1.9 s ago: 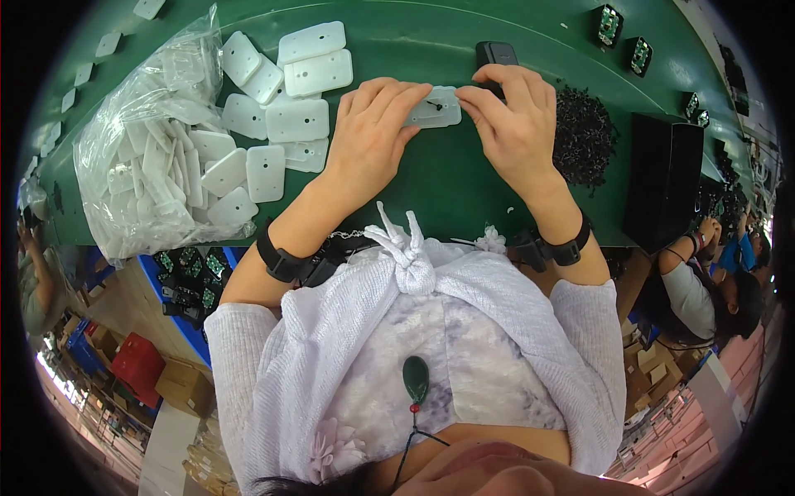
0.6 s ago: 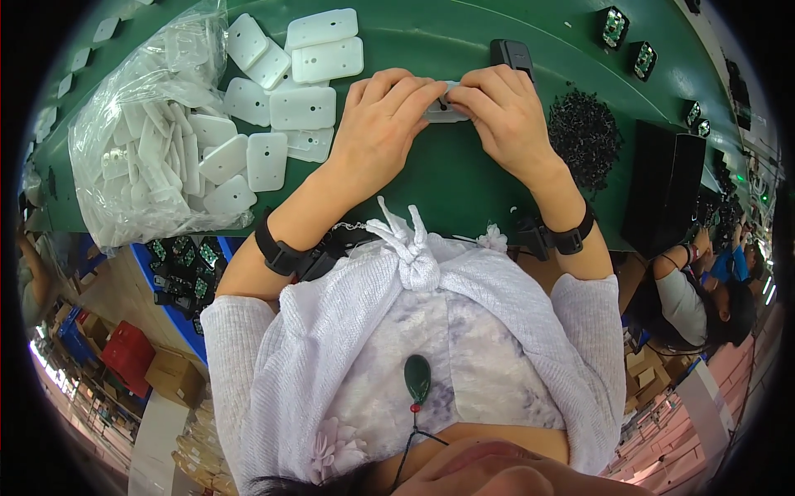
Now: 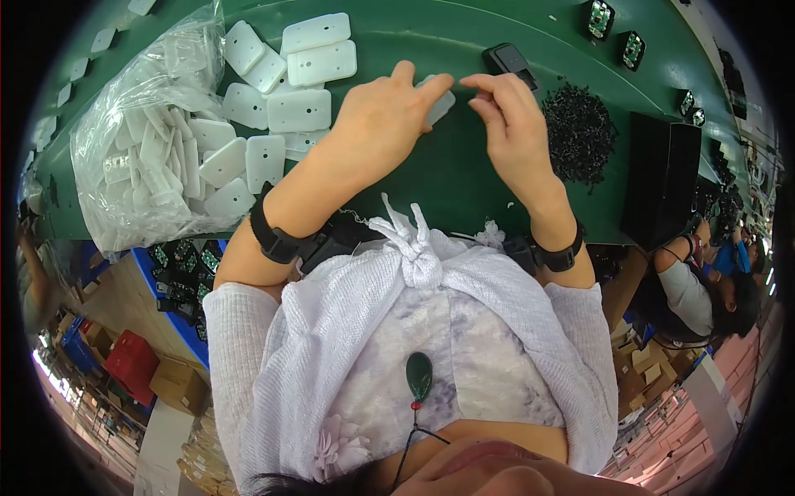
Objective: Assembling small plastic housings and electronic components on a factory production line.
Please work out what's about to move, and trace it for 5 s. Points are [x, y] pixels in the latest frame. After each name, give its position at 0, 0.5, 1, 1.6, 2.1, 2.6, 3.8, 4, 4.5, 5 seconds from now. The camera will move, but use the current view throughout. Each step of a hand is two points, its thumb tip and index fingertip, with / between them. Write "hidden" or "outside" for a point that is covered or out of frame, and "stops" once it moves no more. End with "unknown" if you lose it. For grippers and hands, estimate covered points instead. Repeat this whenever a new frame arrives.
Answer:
white plastic cover: [436, 100] [432, 133] [434, 138] [449, 99] [439, 111] [449, 114] hidden hidden [454, 85] [475, 7]
black charger housing: [509, 64] [509, 64] [509, 64] [509, 64] [509, 64] [509, 64] [434, 107] [429, 103] [436, 65] outside
left hand: [418, 120]/[437, 78] [437, 126]/[425, 102] [436, 121]/[437, 112] [431, 116]/[435, 106] [428, 112]/[432, 110] [425, 113]/[433, 109] [378, 115]/[420, 87] [385, 123]/[425, 92] [430, 99]/[421, 84] [350, 33]/[345, 7]
right hand: [477, 101]/[473, 87] [474, 112]/[475, 100] [461, 115]/[464, 106] [452, 116]/[457, 117] [460, 118]/[478, 106] [442, 127]/[458, 116] [443, 127]/[443, 95] [447, 127]/[447, 96] [472, 90]/[470, 55] [480, 2]/outside

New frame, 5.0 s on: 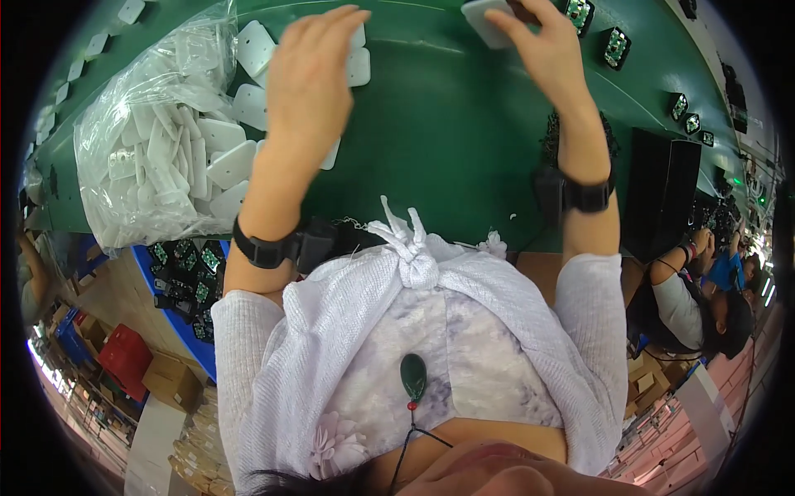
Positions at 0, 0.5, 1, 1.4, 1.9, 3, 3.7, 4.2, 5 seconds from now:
white plastic cover: [355, 32] [353, 34] [394, 61] [431, 129] [453, 124] [445, 111] [461, 116] [464, 128] [427, 113]
black charger housing: [579, 15] [579, 15] [579, 15] [579, 15] [579, 15] hidden hidden hidden [536, 18]
left hand: [365, 41]/[362, 13] [366, 45]/[339, 30] [363, 39]/[358, 46] [413, 121]/[432, 108] [439, 120]/[457, 107] [430, 133]/[453, 113] [445, 130]/[444, 124] [449, 130]/[446, 127] [423, 80]/[426, 70]
right hand: [494, 16]/outside outside [588, 99]/[592, 88] [574, 104]/[581, 99] [537, 117]/[543, 113] [467, 131]/[459, 132] [465, 128]/[472, 130] [486, 126]/[507, 118] outside

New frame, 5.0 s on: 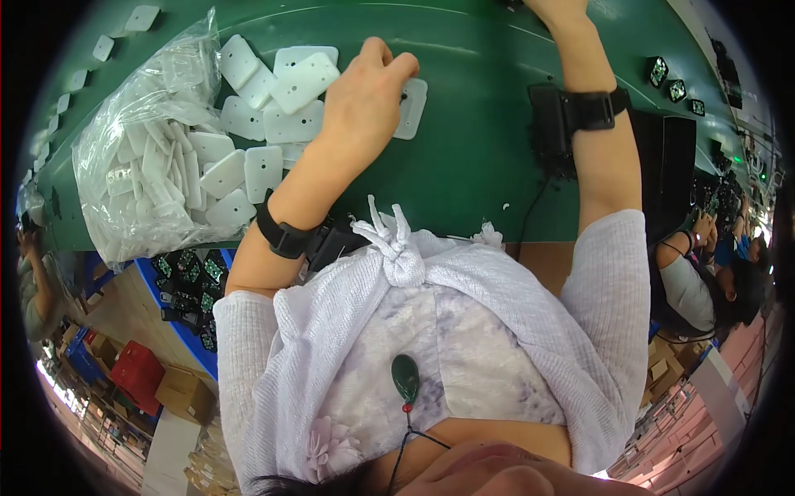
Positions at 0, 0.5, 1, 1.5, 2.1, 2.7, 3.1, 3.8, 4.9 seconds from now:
white plastic cover: [409, 108] [422, 96] hidden hidden [441, 93] hidden hidden hidden hidden
white plastic cover: [304, 82] [304, 82] [304, 82] [304, 82] [304, 82] [309, 76] [306, 70] [393, 121] [434, 122]
black charger housing: [511, 4] [477, 63] [427, 107] [432, 108] [431, 58] hidden hidden hidden hidden
left hand: [402, 77]/[404, 66] [400, 122]/[414, 78] [377, 115]/[411, 82] [384, 126]/[418, 95] [416, 111]/[419, 96] [268, 115]/[306, 72] [267, 103]/[293, 69] [380, 116]/[390, 100] [422, 119]/[433, 109]
right hand: outside [485, 81]/[492, 48] [446, 124]/[436, 91] [450, 124]/[435, 90] [443, 87]/[445, 42] outside [549, 12]/outside [559, 90]/[566, 85] [448, 116]/[454, 107]

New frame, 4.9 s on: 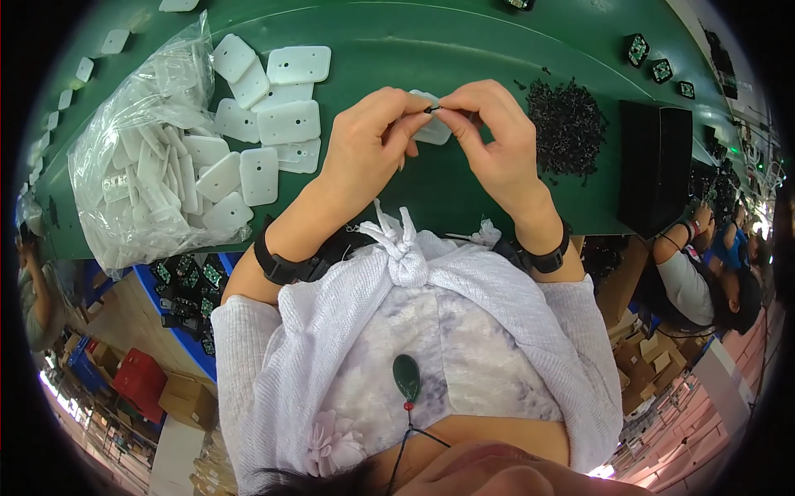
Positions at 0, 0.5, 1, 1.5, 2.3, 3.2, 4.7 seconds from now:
white plastic cover: [430, 120] [437, 104] [427, 102] [434, 115] [416, 107] hidden outside
black charger housing: [519, 4] [519, 4] hidden hidden [501, 1] [423, 111] hidden
left hand: [417, 117]/[428, 107] [416, 117]/[420, 104] [415, 114]/[411, 109] [416, 118]/[417, 114] [411, 110]/[400, 69] [368, 122]/[410, 88] [259, 91]/[287, 49]
right hand: [443, 114]/[449, 104] [440, 114]/[450, 117] [429, 119]/[441, 112] [432, 124]/[447, 110] outside [437, 120]/[430, 91] outside

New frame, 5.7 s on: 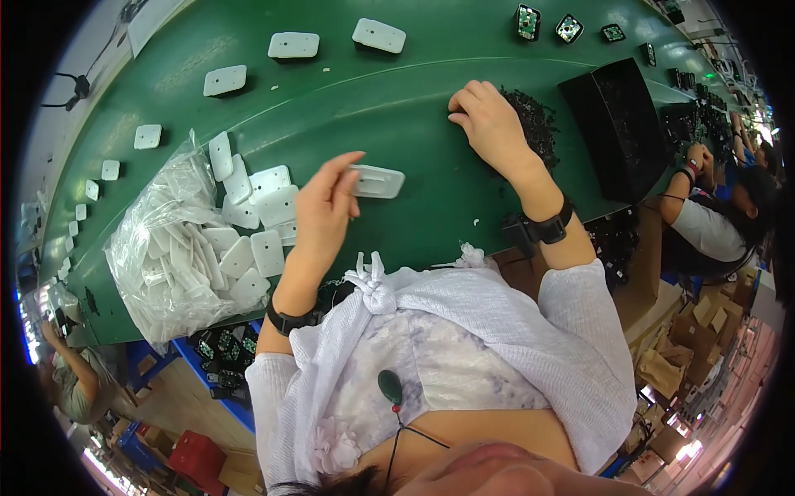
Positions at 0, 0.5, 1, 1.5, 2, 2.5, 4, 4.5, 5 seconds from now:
white plastic cover: [374, 181] [390, 175] [383, 165] [380, 144] [386, 162] [366, 166] hidden hidden [383, 113]
black charger housing: [527, 22] [527, 22] [527, 22] [527, 22] [527, 22] [527, 22] [335, 176] [345, 155] [368, 87]
small black pin: hidden [407, 136] [375, 158] [377, 159] [380, 167] [357, 162] hidden hidden hidden
left hand: [348, 171]/[353, 155] [377, 174]/[383, 159] [374, 166]/[374, 149] [372, 164]/[373, 161] [380, 173]/[376, 174] [338, 165]/[341, 154] [335, 194]/[352, 159] [359, 171]/[345, 142] [373, 153]/[378, 144]
right hand: [454, 115]/[458, 107] [412, 133]/[407, 125] [387, 155]/[389, 149] [387, 158]/[393, 154] [393, 162]/[403, 143] [405, 118]/[409, 99] [383, 177]/[364, 157] [376, 145]/[365, 120] [389, 113]/[382, 78]

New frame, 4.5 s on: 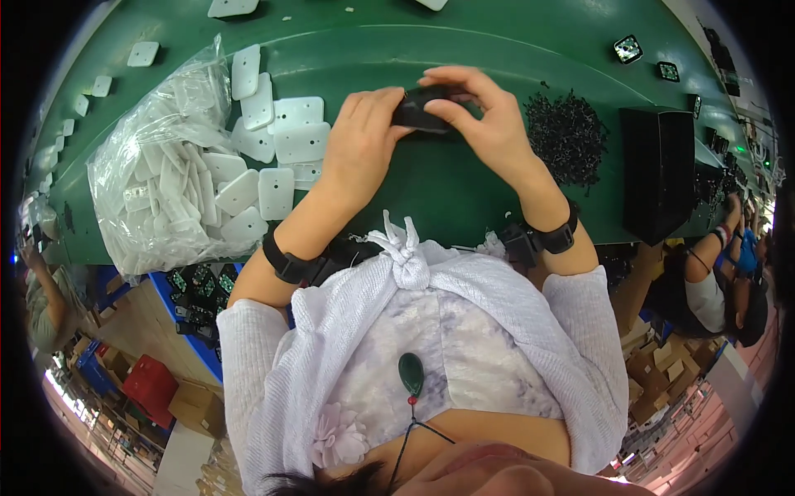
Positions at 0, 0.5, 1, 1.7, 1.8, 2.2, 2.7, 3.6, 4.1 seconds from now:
white plastic cover: hidden [461, 74] [494, 1] outside outside outside outside hidden hidden
black charger housing: [422, 109] [465, 46] hidden hidden hidden hidden hidden hidden hidden
black open box: [657, 171] [657, 171] [657, 171] [674, 181] [670, 179] [670, 179] [670, 179] hidden hidden
left hand: [402, 125]/[399, 90] [429, 112]/[432, 103] [326, 466]/[363, 453] outside/[476, 491] [365, 487]/[442, 483] [409, 306]/[444, 256] [371, 276]/[378, 248] [245, 312]/[234, 325] [239, 308]/[231, 328]
right hand: [434, 105]/[430, 74] [461, 76]/[463, 37] outside [658, 119]/[676, 114] [623, 132]/[627, 113] [576, 128]/[565, 97] [567, 108]/[544, 87] [211, 290]/[206, 279] [231, 311]/[202, 305]

